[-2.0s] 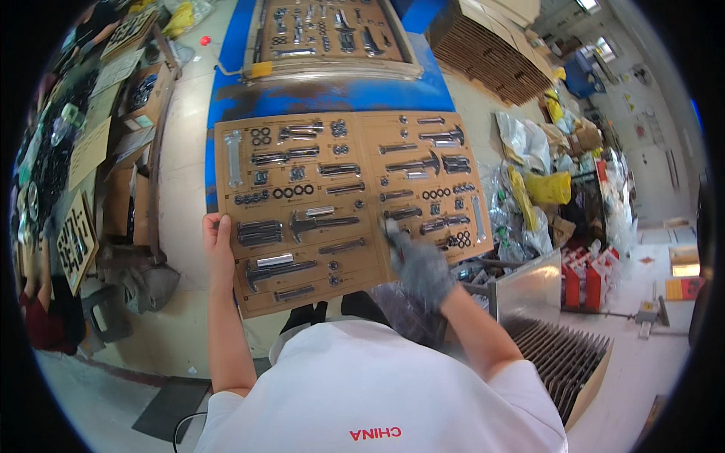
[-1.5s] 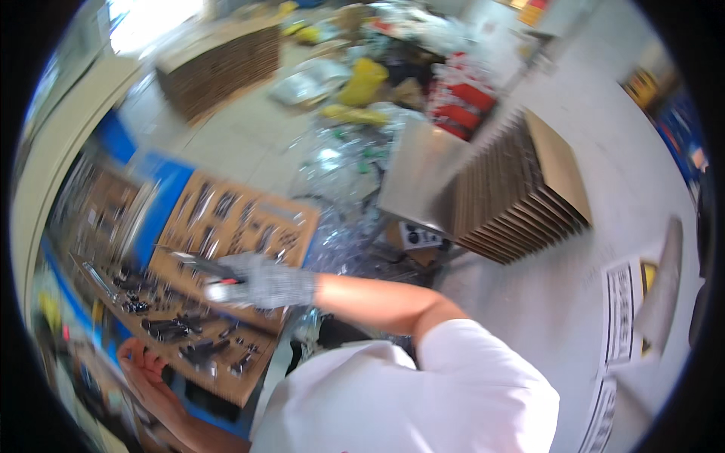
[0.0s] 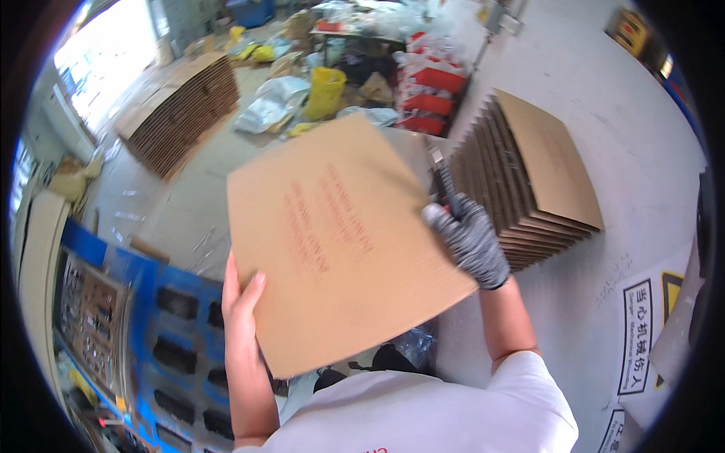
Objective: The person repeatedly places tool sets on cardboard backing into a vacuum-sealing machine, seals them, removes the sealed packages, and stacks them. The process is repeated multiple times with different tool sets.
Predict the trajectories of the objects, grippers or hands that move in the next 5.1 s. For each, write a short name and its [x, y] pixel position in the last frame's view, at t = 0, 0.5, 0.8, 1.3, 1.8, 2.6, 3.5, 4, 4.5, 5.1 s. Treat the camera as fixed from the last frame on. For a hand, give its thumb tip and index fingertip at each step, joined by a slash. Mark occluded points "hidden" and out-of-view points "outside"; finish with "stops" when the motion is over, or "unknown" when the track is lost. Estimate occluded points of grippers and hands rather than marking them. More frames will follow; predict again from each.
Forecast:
cardboard tool set pack: [346, 243] [561, 160] [561, 154] hidden hidden hidden hidden hidden hidden hidden
cardboard tool set pack: [88, 317] [88, 317] [88, 317] [88, 317] [88, 317] [88, 317] [88, 317] [88, 317] [111, 343] [156, 382]
black utility knife: [443, 181] [608, 180] [612, 179] [325, 406] outside [168, 386] hidden hidden hidden [264, 423]
film clamp frame with red-knob lever: [120, 403] [120, 403] [120, 403] [120, 403] [120, 403] [120, 402] [101, 404] stops
left hand: [264, 275]/[248, 241] [533, 144]/[519, 120] [497, 162]/[486, 148] [292, 443]/[289, 435] outside [105, 424]/[108, 412] [80, 351]/[82, 344] [74, 355]/[76, 352] [102, 374]/[104, 372] [145, 418]/[152, 415]
right hand: [430, 210]/[438, 214] [600, 181]/[607, 177] [594, 200]/[581, 191] [338, 420]/[342, 415] outside [167, 394]/[173, 390] [152, 346]/[157, 342] [172, 372]/[175, 369] [169, 385]/[170, 383] [252, 432]/[257, 426]

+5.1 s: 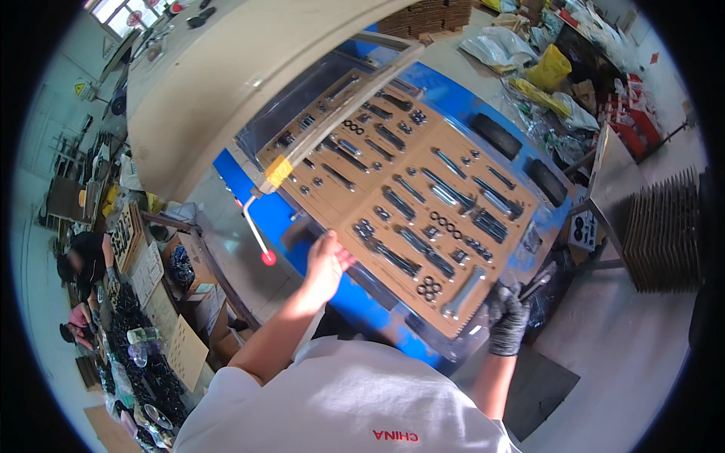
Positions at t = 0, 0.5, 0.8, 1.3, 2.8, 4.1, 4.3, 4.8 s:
cardboard tool set pack: [402, 193] [439, 222] [430, 218] [428, 222] [418, 230] [426, 218] stops
black utility knife: [536, 283] [584, 304] [476, 111] [478, 104] hidden [374, 205] [352, 198] hidden
film clamp frame with red-knob lever: [278, 171] [278, 171] [278, 171] [278, 171] [274, 187] [196, 178] stops
left hand: [331, 231]/[343, 232] [327, 250]/[335, 261] [317, 216]/[323, 219] [322, 224]/[329, 232] [241, 180]/[242, 194] [234, 185]/[236, 187] [238, 189]/[240, 191] [189, 252]/[194, 249]
right hand: [504, 293]/[513, 288] [566, 288]/[581, 278] [469, 119]/[480, 116] [467, 118]/[476, 119] [334, 185]/[331, 165] [387, 238]/[394, 217] [358, 240]/[360, 220] [221, 231]/[218, 230]

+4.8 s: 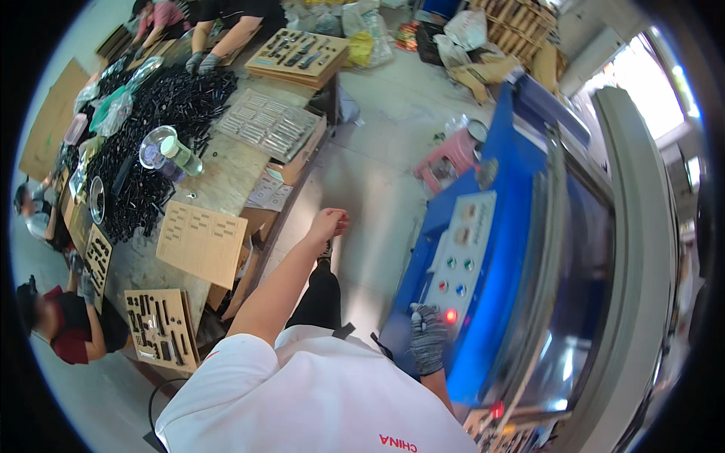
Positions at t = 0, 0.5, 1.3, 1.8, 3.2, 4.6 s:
cardboard tool set pack: [297, 53] [297, 53] [297, 57] [298, 54] [531, 208] [526, 274]
left hand: [341, 212]/[346, 214] [295, 120]/[301, 121] [294, 95]/[297, 99] [289, 90]/[292, 93] [497, 155]/[493, 160] [551, 249]/[542, 251]
right hand: [417, 315]/[415, 307] [383, 113]/[381, 112] [313, 44]/[315, 49] [320, 41]/[320, 47] [548, 276]/[542, 273] [530, 376]/[526, 374]

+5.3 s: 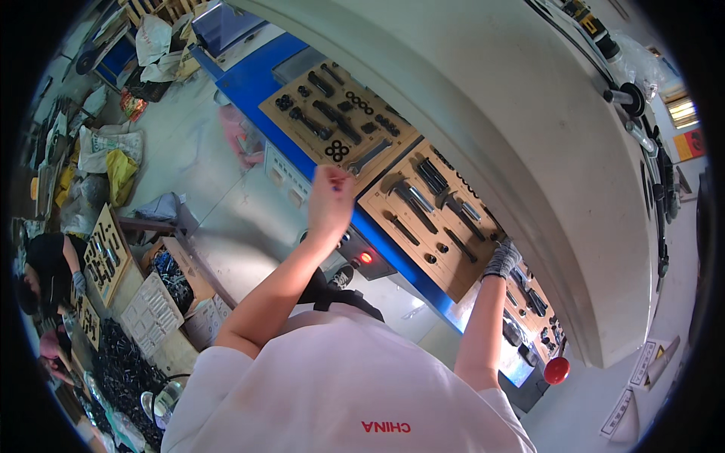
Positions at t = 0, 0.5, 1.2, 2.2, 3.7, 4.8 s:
cardboard tool set pack: [385, 164] [382, 167] [389, 161] [394, 145] [400, 156] [431, 145]
left hand: [351, 180]/[343, 175] [357, 190]/[358, 204] [348, 198]/[351, 206] [279, 209]/[287, 211] [295, 106]/[285, 87] [358, 290]/[355, 284]
right hand: [510, 228]/[509, 227] [509, 222]/[513, 223] [434, 225]/[437, 217] [412, 119]/[425, 102] [469, 273]/[478, 265] [446, 392]/[453, 384]

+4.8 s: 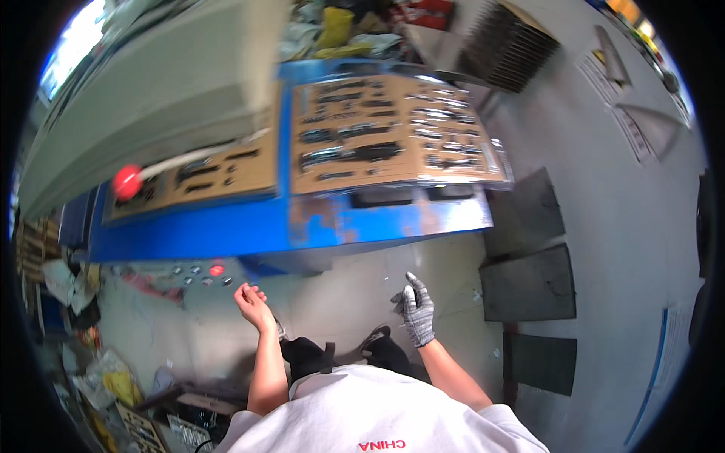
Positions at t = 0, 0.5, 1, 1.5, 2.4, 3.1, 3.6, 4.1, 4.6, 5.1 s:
cardboard tool set pack: [397, 130] [392, 132] [402, 137] [396, 133] [411, 125] [415, 112] [415, 112] [396, 129] [398, 136] [387, 139]
black utility knife: [368, 153] [368, 153] [368, 153] [368, 153] [463, 210] [432, 58] [406, 126] [335, 215] [332, 102] [333, 49]
clear plastic film strip: hidden hidden hidden [466, 145] [479, 172] [529, 137] hidden hidden hidden hidden
clear plastic film strip: hidden hidden hidden hidden hidden hidden hidden [308, 149] [311, 148] [313, 121]
left hand: [247, 283]/[247, 283] [286, 188]/[283, 188] [284, 219]/[278, 221] [463, 225]/[462, 223] [475, 217]/[473, 209] [530, 163]/[519, 162] [430, 230]/[422, 241] [325, 222]/[327, 229] [318, 218]/[319, 224] [309, 218]/[303, 228]
right hand: [408, 286]/[410, 273] [519, 224]/[516, 219] [483, 138]/[480, 136] [404, 62]/[397, 56] [478, 184]/[472, 185] [438, 53]/[434, 54] [423, 111]/[411, 112] [357, 184]/[347, 185] [347, 90]/[336, 90] [343, 44]/[336, 43]

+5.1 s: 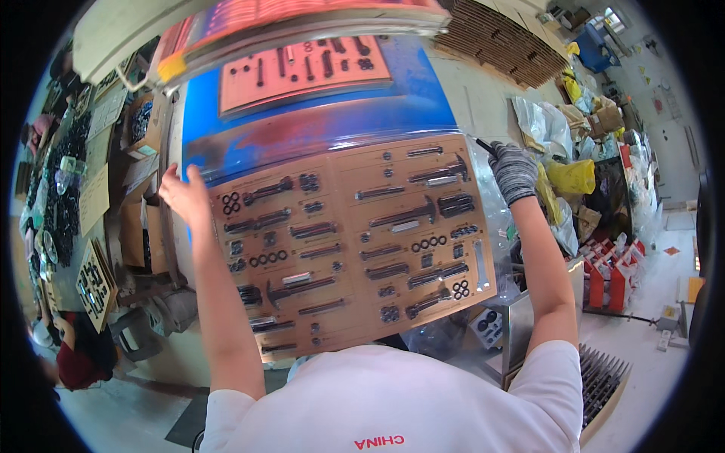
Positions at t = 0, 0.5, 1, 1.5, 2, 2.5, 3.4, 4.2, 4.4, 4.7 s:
cardboard tool set pack: [346, 243] [373, 239] [391, 238] [373, 230] [348, 241] [335, 254] [356, 246] [409, 224] [409, 225] [412, 229]
black utility knife: [487, 148] [472, 149] [487, 186] [467, 332] [351, 181] [355, 169] [418, 288] [485, 213] [513, 264] [457, 294]
clear plastic film strip: [340, 143] [469, 195] [476, 166] [589, 226] hidden hidden hidden hidden hidden hidden
left hand: [189, 165]/[182, 162] [467, 124]/[453, 119] [478, 120]/[472, 111] [555, 285]/[574, 291] [206, 278]/[198, 276] [207, 287]/[206, 281] [201, 247]/[216, 222] [342, 247]/[334, 230] [338, 195]/[323, 173] [401, 113]/[383, 109]
right hand: [490, 158]/[492, 148] [477, 162]/[478, 146] [492, 197]/[488, 185] [479, 342]/[468, 327] [360, 206]/[363, 175] [351, 191]/[354, 159] [422, 346]/[426, 322] [482, 235]/[483, 233] [504, 271]/[507, 266] [454, 304]/[461, 293]

